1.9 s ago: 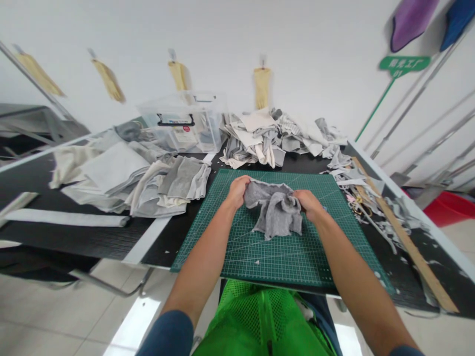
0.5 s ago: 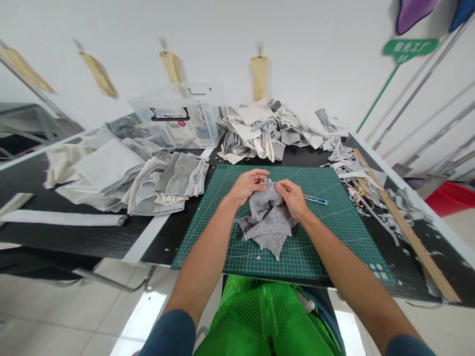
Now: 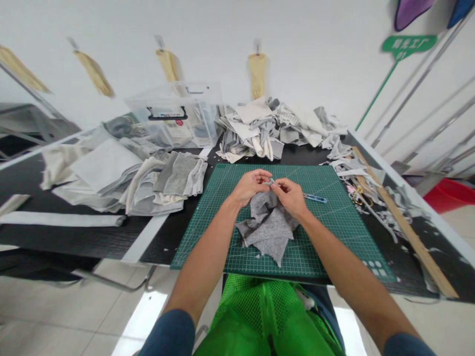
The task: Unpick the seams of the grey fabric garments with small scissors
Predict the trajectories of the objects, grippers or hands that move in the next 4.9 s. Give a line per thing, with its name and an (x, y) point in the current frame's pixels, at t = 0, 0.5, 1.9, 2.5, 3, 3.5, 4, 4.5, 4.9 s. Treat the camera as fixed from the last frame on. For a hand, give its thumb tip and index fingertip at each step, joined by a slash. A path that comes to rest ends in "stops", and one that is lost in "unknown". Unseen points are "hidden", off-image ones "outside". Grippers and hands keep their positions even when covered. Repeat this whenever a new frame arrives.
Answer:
small blue-handled scissors: (315, 198) (315, 198) (315, 198) (315, 198) (307, 196) (310, 193) hidden hidden (313, 183)
left hand: (271, 191)/(271, 177) (271, 186)/(267, 183) (274, 183)/(272, 185) (270, 180)/(266, 178) (276, 185)/(272, 178) (279, 186)/(273, 180) (280, 186)/(274, 180) (279, 185)/(276, 184) (277, 183)/(272, 179)
right hand: (272, 186)/(272, 187) (281, 179)/(278, 190) (297, 183)/(293, 181) (309, 187)/(305, 186) (305, 199)/(306, 195) unknown

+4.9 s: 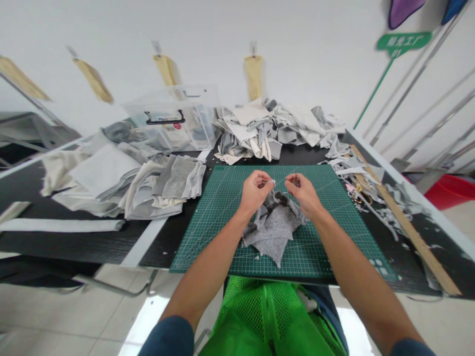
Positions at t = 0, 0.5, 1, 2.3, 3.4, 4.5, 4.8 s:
small blue-handled scissors: (295, 182) (285, 185) (284, 186) (286, 185) (283, 186) (292, 184) (285, 185)
right hand: (286, 182)/(286, 181) (278, 189)/(276, 174) (279, 189)/(276, 185) (280, 185)/(277, 185) (276, 187)/(273, 183) (285, 179)/(280, 181) (274, 187)/(277, 186)

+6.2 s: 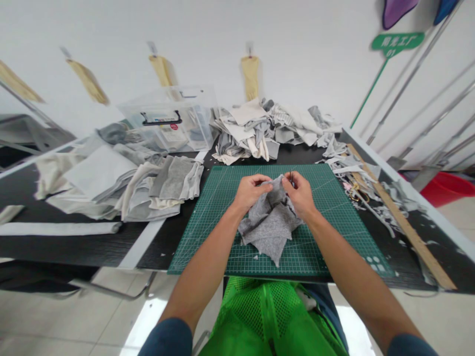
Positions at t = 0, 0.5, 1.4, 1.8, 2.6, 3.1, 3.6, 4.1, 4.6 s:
grey fabric garment: (269, 222) (269, 224) (270, 224) (270, 225) (271, 221) (271, 219) (271, 222) (273, 212) (272, 220)
small blue-handled scissors: (291, 180) (292, 180) (288, 184) (292, 182) (300, 178) (298, 179) (289, 186) (300, 180) (281, 193)
left hand: (274, 188)/(272, 183) (277, 187)/(272, 185) (275, 186)/(273, 184) (279, 187)/(276, 182) (270, 200)/(270, 195) (266, 191)/(267, 188) (270, 196)/(269, 187) (265, 197)/(258, 193) (271, 196)/(267, 189)
right hand: (282, 179)/(284, 182) (280, 180)/(281, 183) (276, 185)/(275, 186) (279, 184)/(278, 183) (287, 178)/(288, 177) (292, 185)/(288, 178) (277, 190)/(275, 188) (292, 183)/(292, 183) (272, 194)/(270, 191)

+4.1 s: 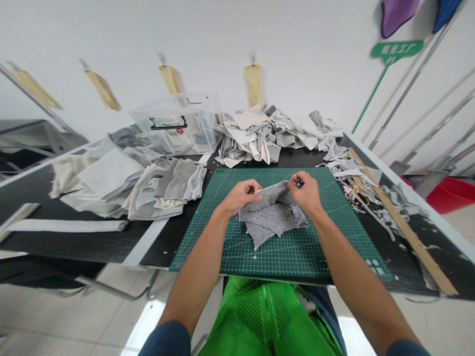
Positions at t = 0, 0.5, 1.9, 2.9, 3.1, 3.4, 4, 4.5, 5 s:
small blue-handled scissors: (298, 182) (280, 194) (285, 189) (288, 185) (279, 191) (278, 186) (275, 189) stops
left hand: (263, 198)/(258, 194) (270, 197)/(266, 191) (263, 182)/(262, 183) (272, 191)/(270, 191) (267, 186)/(267, 186) (263, 182)/(264, 185) (262, 182)/(263, 184) (264, 183)/(265, 184) (268, 187)/(269, 189)
right hand: (290, 185)/(291, 185) (271, 195)/(269, 193) (270, 194)/(277, 196) (275, 184)/(277, 192) (275, 187)/(273, 183) (272, 188)/(269, 181) (268, 191)/(264, 188) (268, 191)/(266, 187) (268, 189)/(268, 189)

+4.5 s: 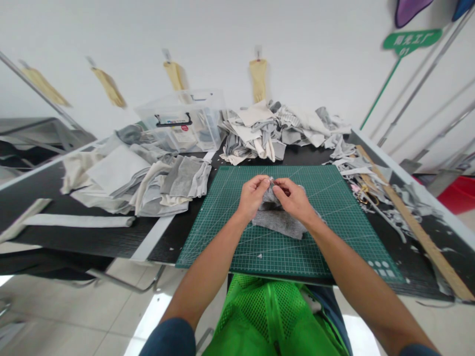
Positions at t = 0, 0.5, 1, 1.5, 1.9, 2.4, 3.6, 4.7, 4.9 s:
small blue-handled scissors: (282, 188) (283, 188) (285, 189) (289, 186) (291, 183) (299, 179) (288, 189) (303, 176) (306, 175)
left hand: (270, 181)/(272, 182) (274, 185)/(275, 187) (275, 185)/(276, 187) (274, 183)/(276, 187) (271, 180)/(276, 189) (270, 187)/(269, 193) (274, 190)/(273, 194) (262, 180)/(263, 184) (265, 181)/(265, 187)
right hand: (274, 189)/(272, 185) (275, 187)/(274, 187) (274, 187)/(275, 189) (281, 183)/(278, 179) (281, 181)/(279, 185) (289, 176)/(289, 183) (278, 190)/(274, 180) (296, 180)/(298, 173) (294, 179)/(296, 167)

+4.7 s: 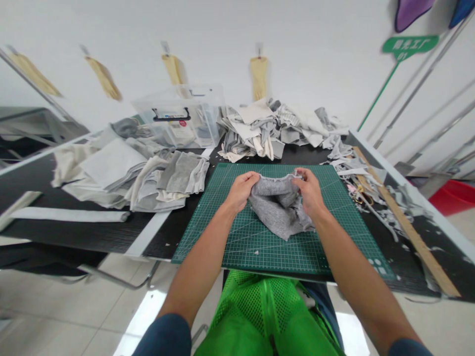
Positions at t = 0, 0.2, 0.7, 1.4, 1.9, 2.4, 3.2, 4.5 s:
small blue-handled scissors: (301, 175) (304, 174) (309, 176) (282, 188) (299, 183) (283, 188) stops
left hand: (261, 178)/(261, 182) (264, 179)/(263, 184) (269, 199)/(269, 194) (271, 187)/(271, 189) (267, 187)/(263, 184) (274, 191)/(268, 185) (272, 184)/(264, 180) (274, 189)/(268, 181)
right hand: (295, 178)/(297, 171) (293, 178)/(295, 166) (299, 170)/(301, 180) (273, 190)/(273, 188) (286, 181)/(288, 186) (271, 190)/(271, 187) stops

